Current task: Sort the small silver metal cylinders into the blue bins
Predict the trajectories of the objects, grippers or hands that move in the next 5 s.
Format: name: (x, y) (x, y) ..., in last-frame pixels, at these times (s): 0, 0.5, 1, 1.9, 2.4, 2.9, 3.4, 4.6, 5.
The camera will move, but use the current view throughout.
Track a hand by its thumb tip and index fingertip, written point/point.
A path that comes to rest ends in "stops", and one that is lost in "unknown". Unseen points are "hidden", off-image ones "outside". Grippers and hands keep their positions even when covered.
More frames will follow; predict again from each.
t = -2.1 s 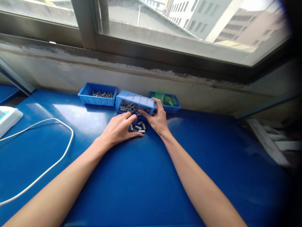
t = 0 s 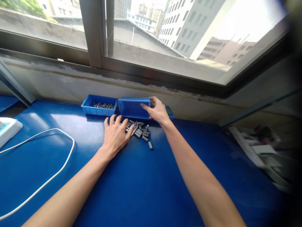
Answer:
blue plastic bin: (100, 106) (100, 106) (100, 106) (100, 106) (100, 106) (101, 106) (93, 98) (133, 112) (139, 114)
bunch of silver metal cylinders: (139, 131) (138, 130) (139, 131) (138, 131) (131, 132) (130, 137) stops
bunch of small metal screws: (103, 106) (103, 106) (103, 106) (103, 106) (103, 106) (103, 105) (94, 95) hidden hidden
left hand: (134, 126)/(129, 122) (134, 129)/(132, 122) (134, 128)/(131, 122) (134, 128)/(136, 121) (127, 119)/(131, 119) (94, 113)/(97, 118) (95, 104)/(107, 120) (137, 129)/(127, 109) (139, 128)/(128, 105)
right hand: (141, 104)/(146, 100) (143, 102)/(140, 99) (138, 104)/(136, 99) (149, 120)/(147, 114) (137, 124)/(135, 119) (111, 115)/(110, 108) (102, 101)/(102, 102) (144, 123)/(137, 120) unknown

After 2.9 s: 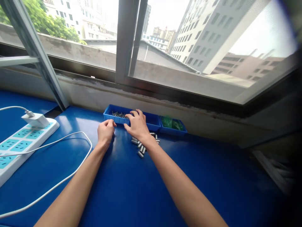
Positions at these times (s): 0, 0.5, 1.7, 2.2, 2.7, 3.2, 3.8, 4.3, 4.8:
blue plastic bin: (118, 115) (114, 108) (147, 123) (153, 126) (118, 115) (116, 111) (121, 116) stops
blue plastic bin: (173, 126) (173, 126) (173, 126) (173, 126) (173, 126) (173, 126) (173, 126) (173, 126) (176, 132)
bunch of small metal screws: (119, 115) (115, 105) hidden hidden (145, 140) stops
bunch of green plastic packets: (172, 124) (172, 124) (172, 124) (172, 124) (172, 124) (172, 124) (172, 124) (172, 124) (184, 132)
left hand: (112, 121)/(114, 125) (115, 114)/(123, 128) (150, 140)/(141, 120) (152, 140)/(143, 116) (129, 119)/(127, 114) unknown
right hand: (126, 124)/(125, 118) (122, 111)/(121, 113) (157, 135)/(149, 131) unknown

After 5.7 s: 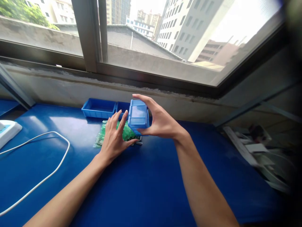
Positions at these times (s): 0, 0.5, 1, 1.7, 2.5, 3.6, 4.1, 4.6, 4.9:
blue plastic bin: (139, 115) (163, 114) (157, 115) stops
bunch of green plastic packets: (116, 133) (120, 133) (122, 133) (121, 133) (120, 134) (124, 133) stops
left hand: (136, 138)/(126, 112) (140, 142)/(138, 123) (140, 138)/(140, 126) (131, 136)/(131, 121) (136, 145)/(138, 127) (126, 131)/(119, 140) (125, 132)/(118, 140) (124, 131)/(117, 139) (128, 133)/(131, 129)
right hand: (138, 130)/(132, 95) (165, 119)/(171, 96) (164, 120)/(169, 113) (146, 129)/(147, 124) (150, 121)/(148, 119) (147, 123)/(154, 135) (146, 123)/(152, 135) (148, 122)/(154, 132) (149, 134)/(148, 124)

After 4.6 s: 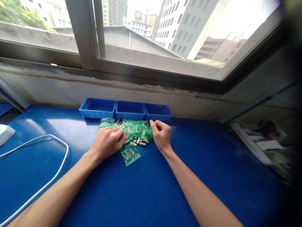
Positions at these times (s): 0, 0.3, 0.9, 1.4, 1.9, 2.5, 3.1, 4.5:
green plastic packet: hidden (153, 133) (161, 131) (159, 118) (151, 113) (151, 113) hidden hidden
green plastic packet: hidden hidden hidden hidden (153, 136) (163, 129) (160, 120) (153, 112)
left hand: (125, 132)/(118, 141) (129, 135)/(132, 129) (134, 137)/(141, 130) (144, 138)/(148, 131) (145, 142)/(147, 133) (143, 141)/(145, 134) stops
right hand: (151, 121)/(157, 132) (153, 135)/(151, 124) (162, 137)/(156, 126) (162, 120)/(162, 119) (161, 120)/(157, 116) (153, 133)/(158, 131) (160, 123)/(162, 120) (153, 137)/(154, 132)

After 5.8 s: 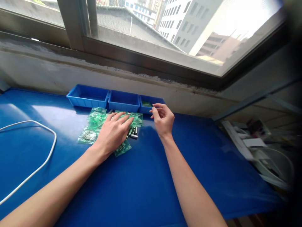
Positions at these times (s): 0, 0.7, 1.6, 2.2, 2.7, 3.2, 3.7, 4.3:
green plastic packet: hidden (133, 118) (149, 104) hidden hidden hidden hidden hidden
green plastic packet: hidden hidden hidden (132, 118) (139, 106) (150, 104) hidden hidden
left hand: (127, 125)/(134, 119) (131, 116)/(128, 124) (123, 120)/(123, 112) (128, 118)/(124, 120) (126, 117)/(125, 111) (124, 120)/(124, 112) (121, 112)/(123, 111) (128, 123)/(129, 114)
right hand: (153, 107)/(153, 106) (137, 118)/(137, 115) (143, 110)/(143, 113) (138, 114)/(136, 115) (144, 109)/(144, 109) (155, 109)/(156, 109) (154, 108)/(154, 107) (147, 109)/(145, 108)

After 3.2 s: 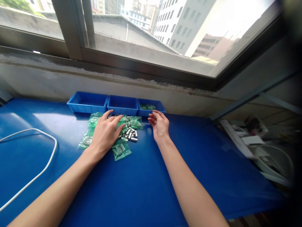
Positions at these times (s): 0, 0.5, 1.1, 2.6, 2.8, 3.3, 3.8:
green plastic packet: (121, 150) (121, 150) (121, 150) (121, 150) (121, 150) (121, 148) (124, 141)
left hand: (123, 124)/(123, 116) (120, 117)/(122, 115) (127, 126)/(128, 118) (128, 128)/(128, 125) (124, 125)/(126, 124) (117, 119)/(118, 119) (118, 118)/(118, 120)
right hand: (153, 112)/(154, 111) (152, 111)/(152, 110) (145, 112)/(144, 111) (148, 109)/(151, 110) (137, 119)/(139, 120) (121, 155)/(120, 137) (120, 146)/(125, 138)

